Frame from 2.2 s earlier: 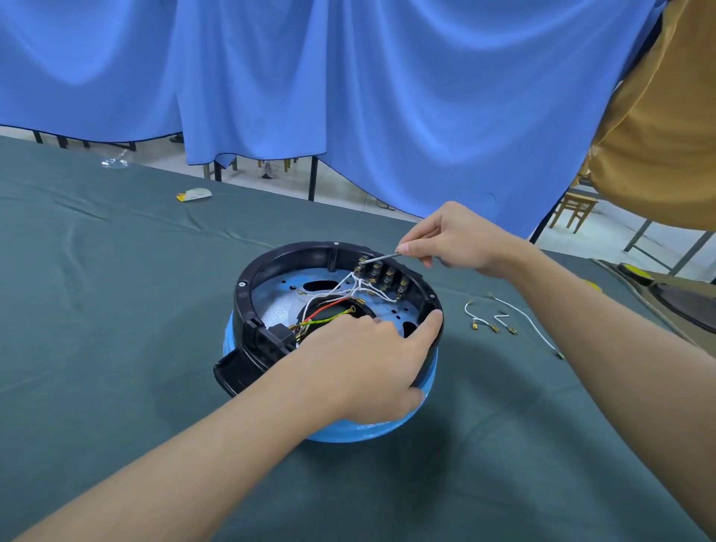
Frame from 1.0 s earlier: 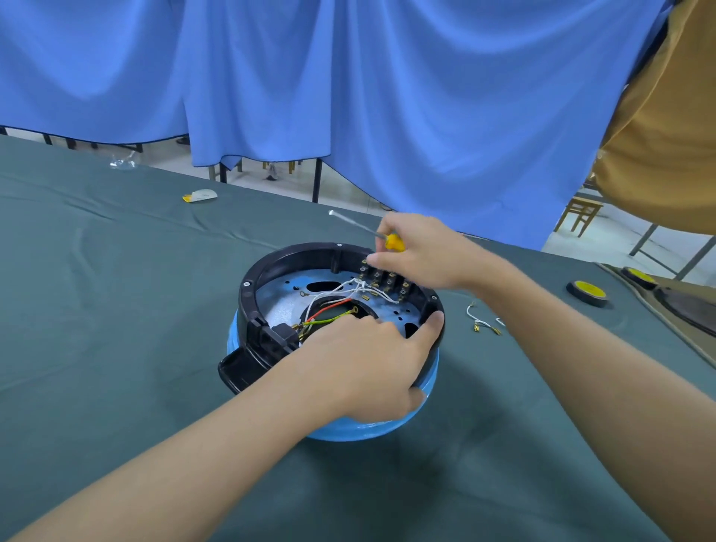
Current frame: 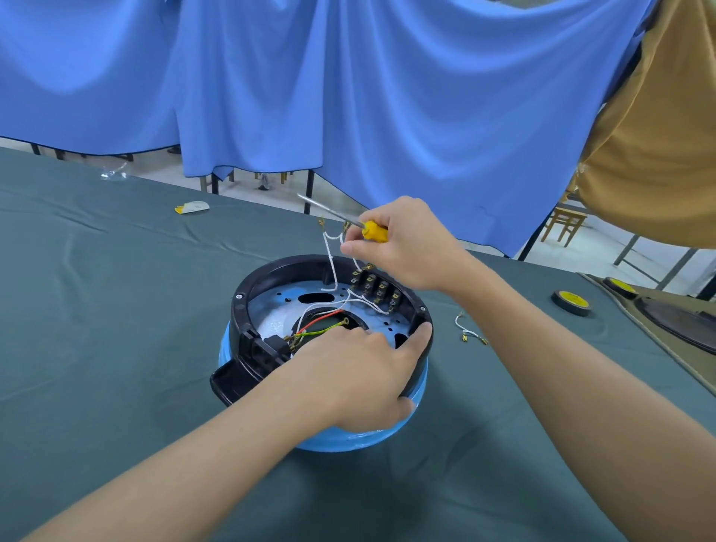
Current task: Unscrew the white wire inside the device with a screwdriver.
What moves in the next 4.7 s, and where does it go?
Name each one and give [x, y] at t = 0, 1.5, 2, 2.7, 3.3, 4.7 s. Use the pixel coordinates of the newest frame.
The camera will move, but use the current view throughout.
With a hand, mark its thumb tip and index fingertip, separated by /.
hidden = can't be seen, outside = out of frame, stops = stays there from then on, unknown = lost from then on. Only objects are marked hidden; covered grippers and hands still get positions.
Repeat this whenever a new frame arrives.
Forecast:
yellow-handled screwdriver: [368, 229] [540, 350] [539, 339] [442, 310] [421, 298] [411, 302]
short branched white wire: [335, 240] [497, 368] stops
left hand: [416, 384]/[438, 312] [423, 390]/[444, 313] [423, 391]/[445, 312] [425, 383]/[435, 312] [424, 405]/[431, 315] [397, 435]/[436, 327]
right hand: [343, 244]/[357, 255] [506, 370]/[516, 376] [507, 342]/[520, 356] [441, 313]/[429, 310] [422, 292]/[410, 293] [428, 293]/[421, 307]

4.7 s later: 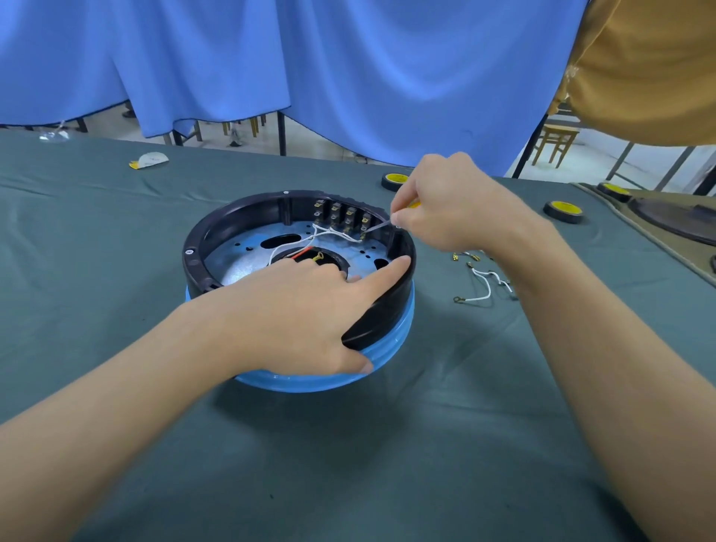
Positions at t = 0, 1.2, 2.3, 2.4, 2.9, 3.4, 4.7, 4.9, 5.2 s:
yellow-handled screwdriver: [393, 220] [390, 218] [381, 217] [381, 218] [371, 218] [366, 203] [378, 205] [386, 199] [384, 197]
right hand: [409, 207]/[404, 224] [402, 206]/[393, 220] [384, 204]/[380, 224] [384, 203]/[378, 222] [381, 207]/[388, 230] [376, 188]/[372, 206] [383, 194]/[385, 211] stops

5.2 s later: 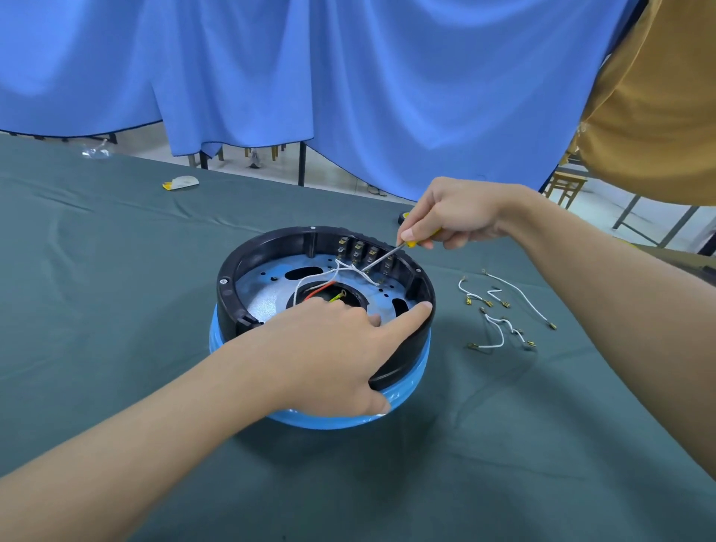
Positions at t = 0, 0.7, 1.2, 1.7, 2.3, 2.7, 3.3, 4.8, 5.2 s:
yellow-handled screwdriver: [406, 244] [411, 261] [405, 258] [393, 251] [381, 249] [388, 246] [387, 246] [397, 248] [380, 246]
right hand: [406, 242]/[405, 252] [412, 250]/[408, 263] [405, 250]/[404, 268] [392, 241]/[392, 261] [395, 240]/[413, 250] [395, 237]/[400, 257] [396, 237]/[399, 257] [396, 240]/[396, 252] [381, 237]/[377, 254]

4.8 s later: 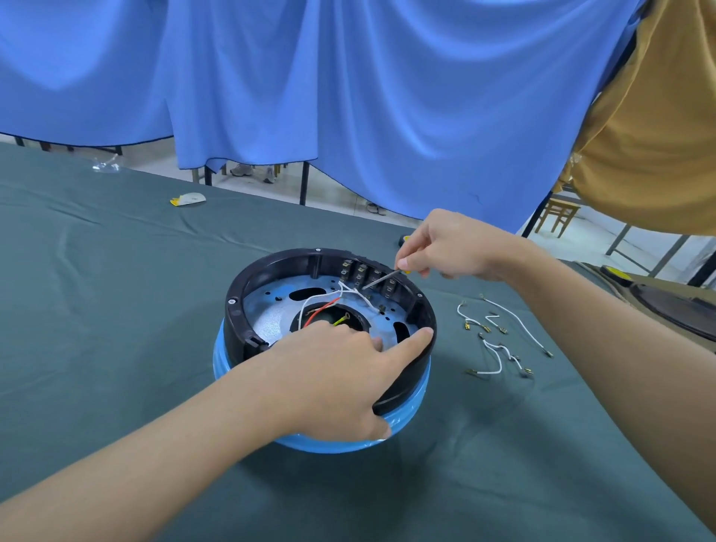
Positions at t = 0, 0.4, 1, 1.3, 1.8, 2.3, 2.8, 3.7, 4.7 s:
yellow-handled screwdriver: [398, 270] [383, 268] [367, 266] [366, 259] [383, 253] [378, 257] [392, 275] [369, 289] [408, 249]
long branched white wire: [342, 289] [342, 289] [342, 289] [342, 289] [342, 289] [342, 289] [342, 289] [358, 299] [374, 260]
right hand: [398, 263]/[398, 275] [384, 260]/[380, 276] [381, 257]/[392, 270] [377, 246]/[370, 259] [386, 250]/[383, 261] [380, 250]/[376, 260] [392, 268]/[388, 281] [378, 286]/[380, 278] [405, 239]/[410, 244]

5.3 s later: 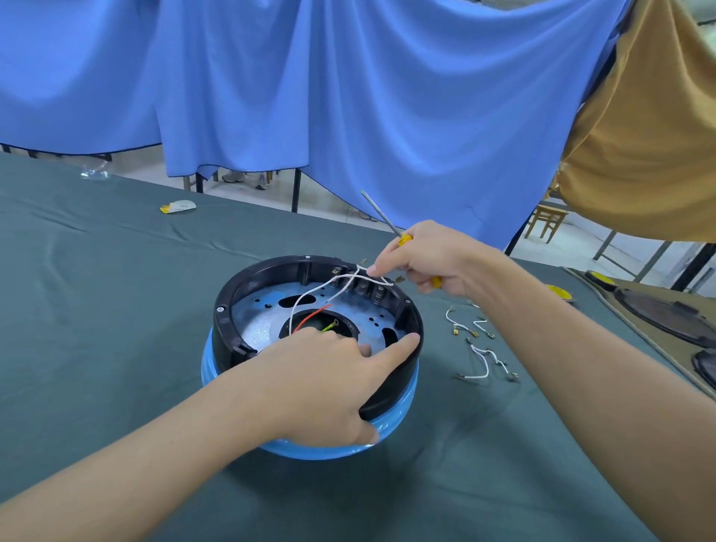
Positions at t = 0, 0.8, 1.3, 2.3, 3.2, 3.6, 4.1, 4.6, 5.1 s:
yellow-handled screwdriver: [403, 238] [384, 267] [425, 303] [324, 330] [317, 331] [311, 337] [302, 345] [291, 350] [302, 358]
round black and blue appliance: [314, 348] [314, 347] [326, 334] [315, 329] [312, 335] [311, 336] [313, 335] [318, 337] [318, 338]
left hand: [391, 420]/[428, 323] [396, 423]/[426, 327] [333, 298]/[303, 283] [242, 294]/[269, 287] [241, 299]/[266, 317] [242, 302]/[262, 322] [241, 304]/[258, 323] [240, 307]/[269, 320] [244, 306]/[276, 311]
right hand: [370, 280]/[384, 273] [366, 273]/[369, 284] [402, 293]/[403, 300] [316, 328]/[319, 331] [314, 329]/[320, 344] [309, 335]/[334, 359] [300, 337]/[331, 369] [293, 366]/[317, 384] [301, 345]/[339, 391]

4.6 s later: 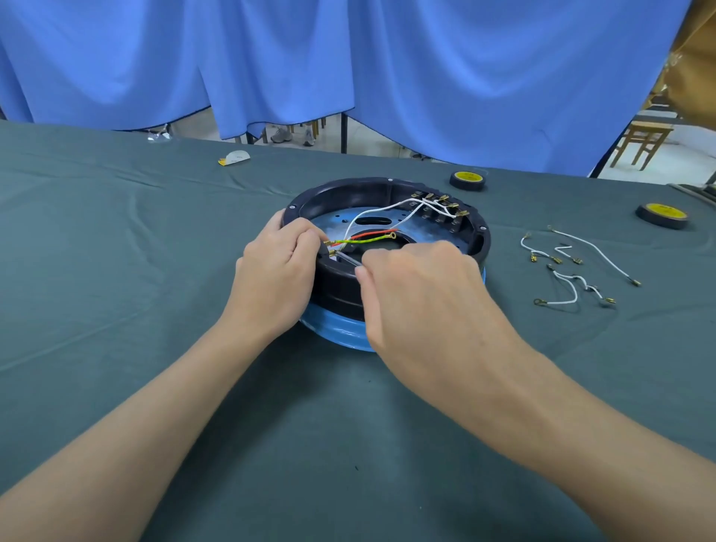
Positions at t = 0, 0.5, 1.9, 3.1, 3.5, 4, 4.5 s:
yellow-handled screwdriver: [358, 264] [371, 268] [373, 268] stops
left hand: [302, 233]/[331, 246] [306, 231]/[338, 235] [306, 231]/[337, 228] [304, 231]/[334, 223] [305, 229]/[332, 220] [305, 231]/[334, 225] [306, 231]/[335, 225]
right hand: [361, 283]/[388, 294] [368, 258]/[413, 297] [373, 253]/[419, 290] [375, 260]/[425, 302] [381, 255]/[434, 300] [376, 256]/[423, 302] [381, 256]/[424, 298]

